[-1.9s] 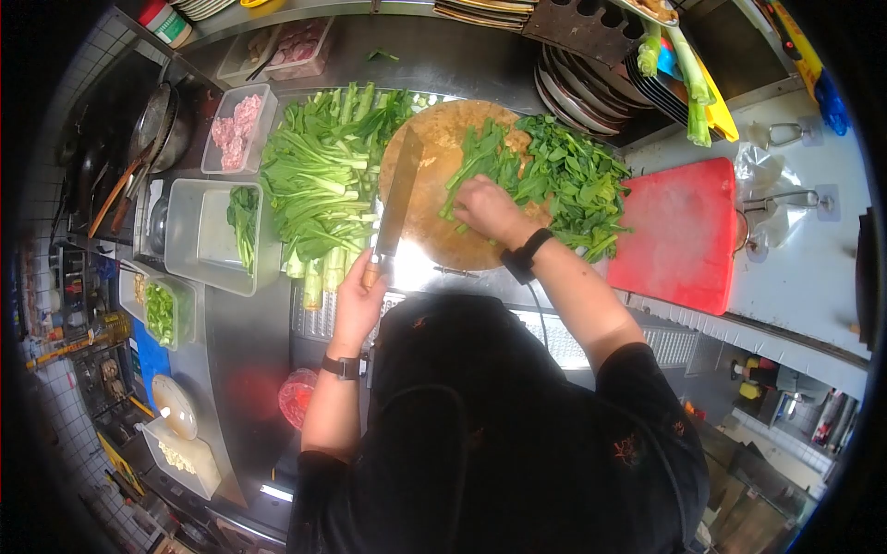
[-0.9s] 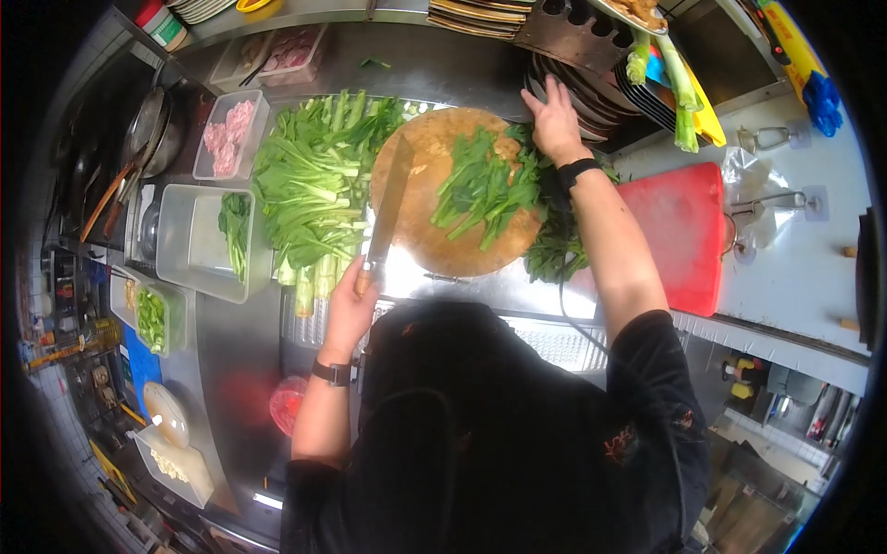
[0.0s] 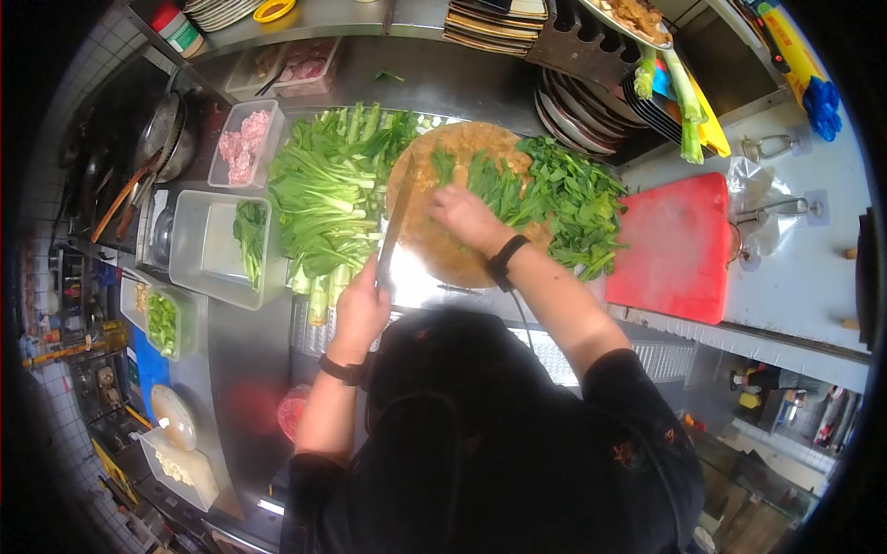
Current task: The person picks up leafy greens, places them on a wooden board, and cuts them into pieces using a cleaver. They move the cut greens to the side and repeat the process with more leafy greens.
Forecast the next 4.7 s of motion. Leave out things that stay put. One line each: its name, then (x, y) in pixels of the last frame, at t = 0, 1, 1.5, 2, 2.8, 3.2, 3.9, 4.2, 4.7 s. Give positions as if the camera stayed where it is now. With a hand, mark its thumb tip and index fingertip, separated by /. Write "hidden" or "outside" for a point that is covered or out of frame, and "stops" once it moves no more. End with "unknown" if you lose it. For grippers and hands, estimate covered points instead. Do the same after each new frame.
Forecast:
cleaver with wooden handle: (396, 222) (400, 225) (413, 212) (423, 214) (440, 224) (437, 233) (435, 218) (449, 237) (451, 235)
left hand: (382, 287)/(373, 258) (362, 285)/(377, 247) (379, 272)/(391, 233) (383, 272)/(404, 229) (389, 296)/(416, 255) (386, 301)/(411, 261) (387, 290)/(408, 249) (399, 301)/(423, 261) (402, 300)/(427, 258)
right hand: (443, 219)/(435, 213) (427, 218)/(426, 215) (436, 224)/(430, 217) (470, 234)/(464, 217) (463, 223)/(463, 221) (464, 224)/(464, 222) (486, 237)/(483, 228) (476, 235)/(475, 228) (476, 234)/(475, 226)

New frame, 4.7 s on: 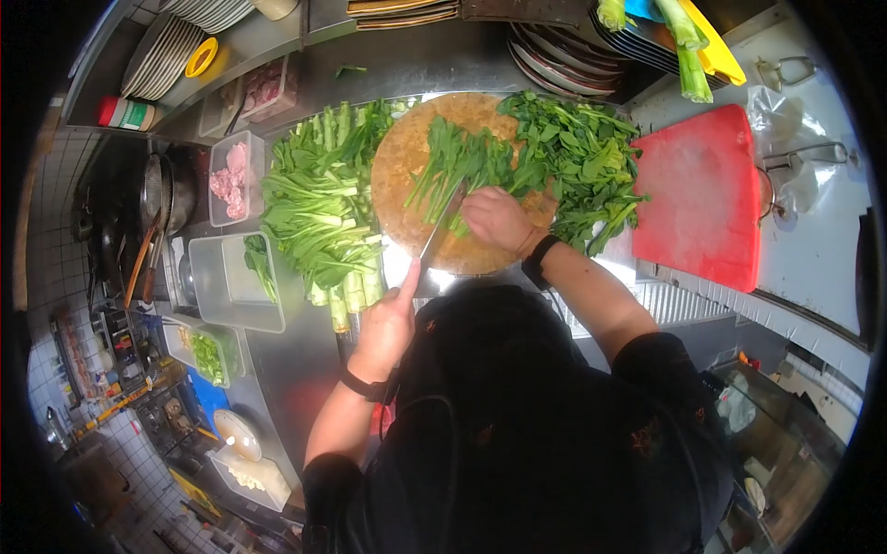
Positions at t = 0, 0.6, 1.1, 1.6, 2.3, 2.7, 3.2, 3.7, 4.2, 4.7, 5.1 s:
cleaver with wooden handle: (438, 230) (429, 220) (449, 241) (453, 240) (444, 229) (450, 239) (438, 232) (450, 234) (445, 229) (455, 236) (460, 225)
left hand: (402, 306)/(416, 261) (399, 300)/(409, 259) (397, 313)/(420, 275) (397, 310)/(426, 271) (404, 302)/(416, 267) (407, 302)/(423, 267) (405, 299)/(417, 261) (402, 308)/(426, 268) (401, 306)/(421, 263) (403, 308)/(427, 267) (411, 294)/(434, 251)
right hand: (469, 219)/(465, 212) (494, 224)/(490, 213) (490, 238)/(485, 230) (485, 233)/(480, 225) (516, 203)/(503, 194) (539, 220)/(526, 206) (484, 230)/(477, 218) (483, 227)/(476, 217) (486, 233)/(485, 226) stops

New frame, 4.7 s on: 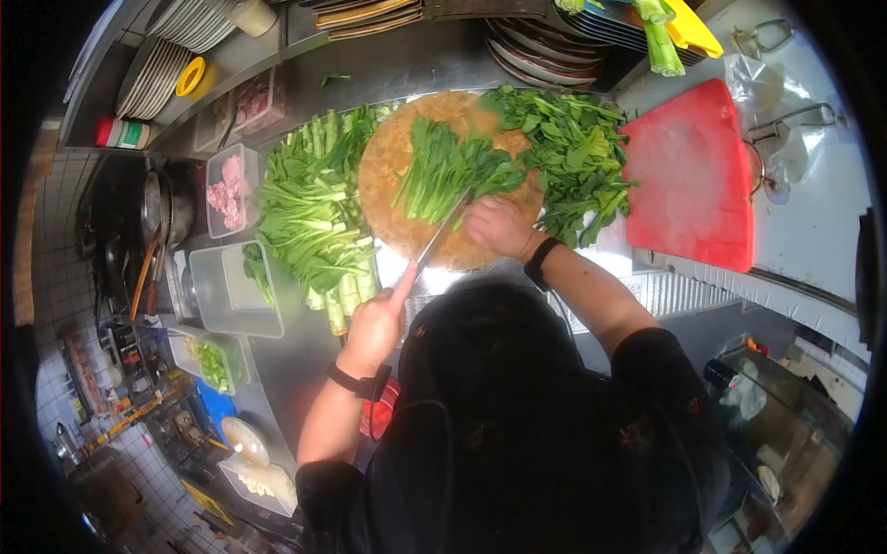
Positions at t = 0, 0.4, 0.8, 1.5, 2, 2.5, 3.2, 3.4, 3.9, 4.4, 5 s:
cleaver with wooden handle: (439, 233) (446, 222) (473, 224) (434, 214) (433, 218) (451, 228) (461, 225) (432, 218) stops
bunch of leafy green stalks: (450, 169) (448, 169) (453, 171) (419, 162) (412, 168) stops
single leafy green stalk: hidden hidden hidden (602, 199) (478, 173) (481, 168) (484, 164) hidden hidden hidden hidden
left hand: (393, 307)/(413, 265) (401, 293)/(421, 249) (423, 288)/(433, 249) (411, 276)/(404, 235) (404, 291)/(411, 249) (410, 308)/(424, 263) (428, 287)/(427, 246) (407, 287)/(400, 244) stops
right hand: (472, 229)/(473, 223) (474, 232)/(471, 225) (598, 206)/(603, 200) (600, 219)/(602, 203) (479, 220)/(473, 212) (479, 220)/(474, 212) (618, 205)/(616, 200) (610, 209)/(611, 201) (600, 219)/(610, 214) (606, 215)/(611, 207) (594, 225)/(594, 204)

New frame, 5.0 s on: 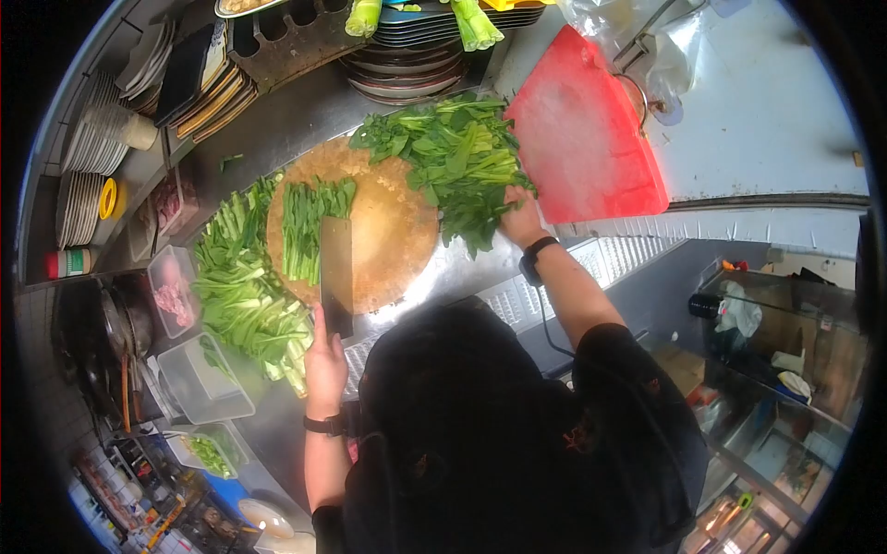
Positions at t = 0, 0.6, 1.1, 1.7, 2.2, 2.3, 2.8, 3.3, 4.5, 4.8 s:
bunch of leafy green stalks: (485, 205) (494, 211) (380, 218) (377, 223) (377, 223) (377, 223) (368, 210) stops
left hand: (336, 337)/(314, 303) (337, 338)/(315, 304) (339, 338)/(317, 304) (338, 337)/(317, 304) (337, 339)/(316, 304) (336, 339)/(317, 303) (330, 345)/(320, 305) (324, 363)/(325, 317) (334, 364)/(332, 322) (338, 352)/(337, 306)
right hand: (504, 218)/(497, 198) (520, 231)/(513, 218) (395, 245)/(405, 249) (511, 225)/(504, 200) (468, 274)/(455, 244) (437, 258)/(427, 241) (365, 260)/(359, 256) (366, 260)/(359, 257) (373, 264)/(369, 261) (373, 264)/(369, 260)

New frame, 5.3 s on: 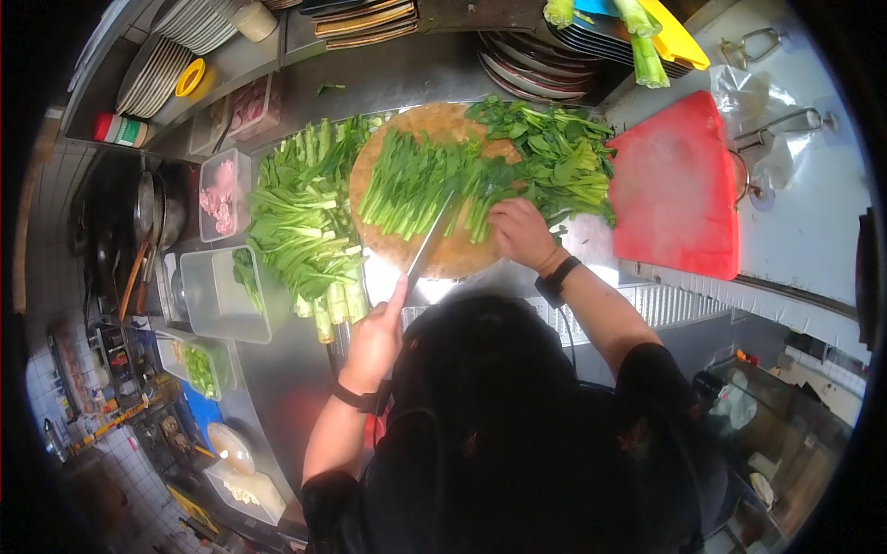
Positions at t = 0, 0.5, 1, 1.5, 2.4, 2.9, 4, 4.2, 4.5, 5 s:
cleaver with wooden handle: (431, 238) (430, 236) (425, 236) (431, 238) (433, 245) (438, 243) (450, 241) (454, 233) (372, 225) (365, 215)
left hand: (393, 316)/(403, 278) (393, 311)/(402, 268) (387, 317)/(401, 274) (398, 318)/(412, 269) (394, 322)/(408, 281) (398, 324)/(413, 278) (406, 315)/(424, 271) (412, 303)/(428, 261) (366, 303)/(349, 266) (356, 290)/(350, 249)
right hand: (498, 229)/(492, 220) (481, 219)/(478, 204) (456, 233)/(457, 230) (456, 232)/(455, 229) (470, 247)/(461, 235) (470, 246)/(462, 234) (473, 251)/(474, 244) (473, 251)/(473, 244) (451, 249)/(454, 242) (422, 244)/(422, 240)

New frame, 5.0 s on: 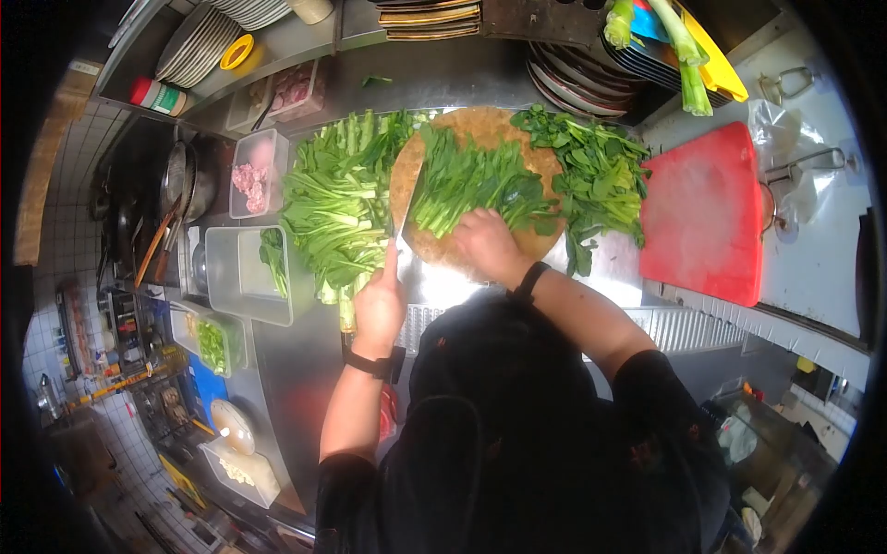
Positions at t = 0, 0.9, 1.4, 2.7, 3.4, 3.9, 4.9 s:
cleaver with wooden handle: (407, 208) (391, 125) (401, 130) stops
bunch of leafy green stalks: (449, 177) (449, 177) (482, 168) (475, 164) (467, 165) (460, 180) (487, 173)
bunch of leafy green stalks: (504, 191) (504, 191) (504, 191) (526, 191) (526, 189) (543, 196) (543, 196)
left hand: (388, 281)/(388, 240) (378, 168)/(385, 146) (483, 206)/(433, 169) (485, 198)/(486, 200) (461, 209)/(463, 211) (328, 163)/(316, 154) (491, 223)/(499, 214)
right hand: (459, 243)/(459, 239) (599, 299)/(601, 299) (617, 284)/(619, 285) (546, 226)/(547, 208) (500, 233)/(487, 193) (509, 241)/(489, 197) (592, 263)/(595, 261)

